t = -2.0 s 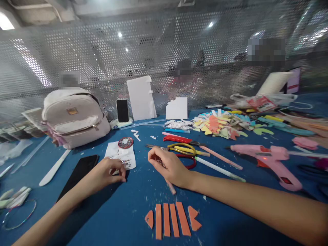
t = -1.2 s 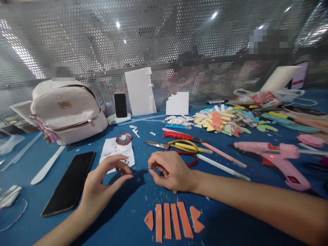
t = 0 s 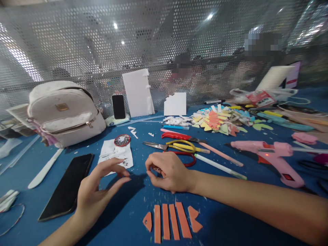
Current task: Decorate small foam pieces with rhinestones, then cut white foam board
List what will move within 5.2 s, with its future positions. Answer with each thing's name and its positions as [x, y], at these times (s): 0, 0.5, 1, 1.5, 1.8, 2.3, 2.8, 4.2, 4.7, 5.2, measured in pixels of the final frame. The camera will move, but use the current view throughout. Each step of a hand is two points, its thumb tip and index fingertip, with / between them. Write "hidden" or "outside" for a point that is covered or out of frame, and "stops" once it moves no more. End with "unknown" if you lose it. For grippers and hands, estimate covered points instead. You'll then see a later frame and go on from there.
thin clear beading string: [140, 172] [140, 172] [140, 173] [139, 177] [139, 180] [142, 185] [141, 190] [148, 148] stops
left hand: [126, 176]/[122, 160] [126, 175]/[122, 160] [126, 176]/[122, 161] [127, 178]/[127, 169] [128, 176]/[130, 173] [136, 183]/[136, 182] [139, 185]/[140, 176] [139, 151]/[141, 152] [149, 146]/[148, 140] [146, 146]/[143, 150]
right hand: [150, 171]/[150, 172] [150, 171]/[150, 172] [149, 172]/[150, 174] [148, 176]/[149, 179] [149, 178]/[149, 182] [146, 183]/[145, 185] [144, 193]/[141, 187] [155, 142]/[156, 146] [154, 145]/[154, 148] [154, 146]/[155, 149]

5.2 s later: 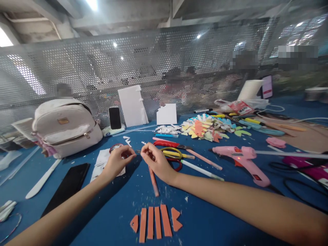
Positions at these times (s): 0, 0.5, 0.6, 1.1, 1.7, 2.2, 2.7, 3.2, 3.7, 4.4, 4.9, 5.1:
thin clear beading string: [139, 153] [132, 168] [131, 170] [130, 172] [132, 165] [133, 164] [132, 165] [131, 172] [130, 173] [131, 169] stops
left hand: [137, 154]/[134, 157] [125, 171]/[123, 166] [123, 172]/[122, 167] [123, 174]/[121, 169] [123, 167]/[125, 156] [128, 161]/[129, 153] [125, 165]/[124, 156] [122, 173]/[117, 157] [123, 176]/[118, 160] [125, 167]/[128, 155] [123, 165]/[123, 153] [123, 166]/[124, 155]
right hand: [141, 153]/[143, 156] [138, 164]/[140, 165] [137, 167]/[139, 168] [137, 168]/[139, 170] [137, 163]/[140, 164] [138, 163]/[140, 165] [138, 163]/[141, 164] [139, 170]/[142, 172] [138, 171]/[141, 174] [138, 168]/[140, 170] stops

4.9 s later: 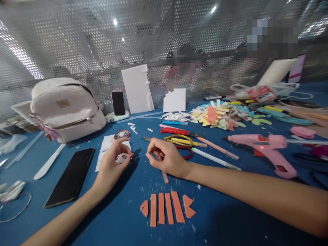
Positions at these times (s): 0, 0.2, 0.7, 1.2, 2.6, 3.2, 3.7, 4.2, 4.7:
left hand: [131, 152]/[131, 140] [130, 152]/[131, 142] [144, 173]/[145, 151] [113, 148]/[113, 149] [114, 151]/[117, 157] [111, 147]/[113, 151] [130, 169]/[133, 176] [123, 158]/[125, 158] [120, 153]/[124, 154]

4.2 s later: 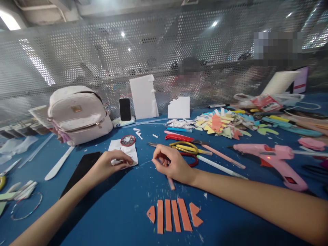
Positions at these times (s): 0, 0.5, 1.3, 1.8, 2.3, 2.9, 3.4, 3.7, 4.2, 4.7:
thin clear beading string: [146, 163] [146, 163] [146, 163] [146, 163] [146, 162] [146, 163] [148, 166] [148, 170] stops
left hand: [130, 163]/[132, 163] [126, 158]/[130, 159] [131, 158]/[129, 163] [125, 157]/[127, 158] [136, 173]/[139, 179] [136, 171]/[141, 170] [136, 169]/[138, 157] [136, 173]/[137, 161] stops
right hand: [154, 160]/[158, 162] [154, 161]/[157, 162] [153, 161]/[155, 163] [154, 161]/[156, 162] [154, 160]/[156, 162] [154, 161]/[156, 162] [155, 163]/[158, 165] [155, 167]/[159, 170] stops

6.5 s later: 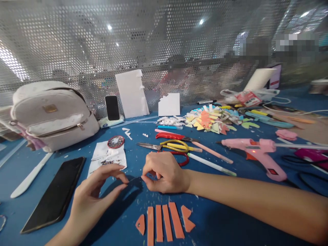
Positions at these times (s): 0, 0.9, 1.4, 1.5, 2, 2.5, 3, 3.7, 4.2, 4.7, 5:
thin clear beading string: [135, 178] [135, 178] [134, 183] [134, 184] [134, 183] [134, 179] [134, 185] [133, 171] [133, 170] [133, 171] [133, 175]
left hand: [123, 182]/[122, 169] [122, 181]/[122, 169] [121, 180]/[124, 171] [122, 180]/[124, 171] [122, 179]/[126, 173] [126, 181]/[130, 175] [128, 182]/[129, 172] [126, 176]/[126, 179] [126, 178]/[125, 184] [123, 175]/[122, 176] [123, 176]/[120, 169]
right hand: [143, 174]/[147, 178] [143, 176]/[146, 179] [142, 182]/[145, 185] [142, 183]/[145, 186] [142, 183]/[144, 186] [137, 183]/[141, 184] [134, 188]/[137, 185] [138, 164]/[141, 166] [138, 165]/[141, 167] [141, 166]/[144, 168] [142, 173]/[146, 175]

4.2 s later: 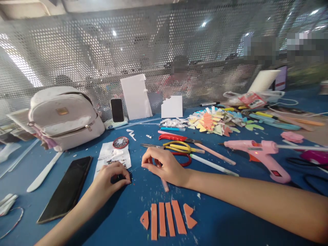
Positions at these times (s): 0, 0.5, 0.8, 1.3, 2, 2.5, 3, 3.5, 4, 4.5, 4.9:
thin clear beading string: [137, 169] [137, 169] [137, 173] [137, 173] [137, 173] [137, 174] [136, 176] [137, 180] [138, 183] [137, 175] [137, 174]
left hand: [130, 176]/[130, 183] [128, 173]/[127, 174] [128, 174]/[125, 167] [128, 174]/[125, 168] [127, 174]/[126, 168] [127, 174]/[126, 169] [127, 176]/[123, 167] [129, 179]/[126, 170] [137, 181]/[132, 177] [130, 177]/[127, 172] [126, 176]/[123, 166]
right hand: [142, 164]/[145, 166] [145, 165]/[147, 167] [146, 171]/[149, 173] [145, 172]/[149, 174] [145, 171]/[148, 174] [144, 174]/[147, 174] [144, 176]/[148, 178] [142, 179]/[146, 180] [140, 187]/[140, 185] [142, 174]/[145, 173] [144, 171]/[145, 174]

